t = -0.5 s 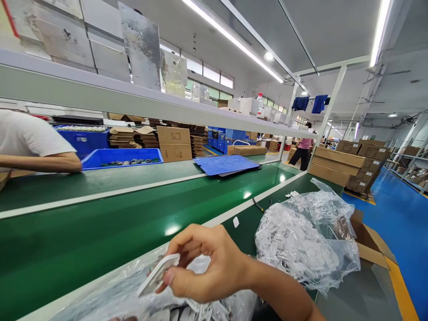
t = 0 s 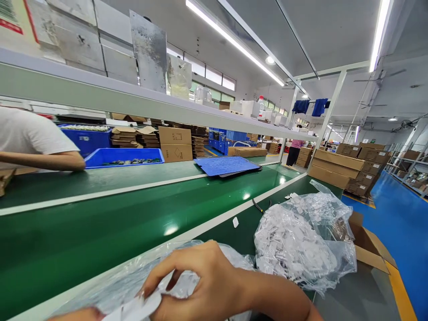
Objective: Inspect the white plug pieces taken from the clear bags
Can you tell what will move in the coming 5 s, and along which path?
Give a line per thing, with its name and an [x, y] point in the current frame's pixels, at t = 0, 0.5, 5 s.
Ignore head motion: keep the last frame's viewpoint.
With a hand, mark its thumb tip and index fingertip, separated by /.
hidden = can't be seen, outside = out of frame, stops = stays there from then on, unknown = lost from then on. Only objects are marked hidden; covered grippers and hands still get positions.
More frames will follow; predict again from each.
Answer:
white plug piece: [139, 309] outside [174, 317]
right hand: [143, 311]/[132, 304] [143, 307]/[132, 317] [173, 305]/[171, 314]

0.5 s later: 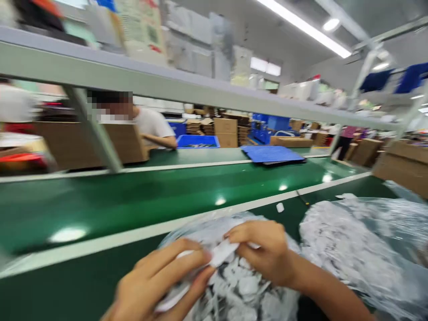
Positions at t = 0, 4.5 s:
white plug piece: [223, 252] [237, 262]
white plug piece: [173, 295] [209, 278]
left hand: [204, 267]/[209, 265] [234, 271]/[227, 276]
right hand: [230, 244]/[224, 248] [239, 253]/[234, 260]

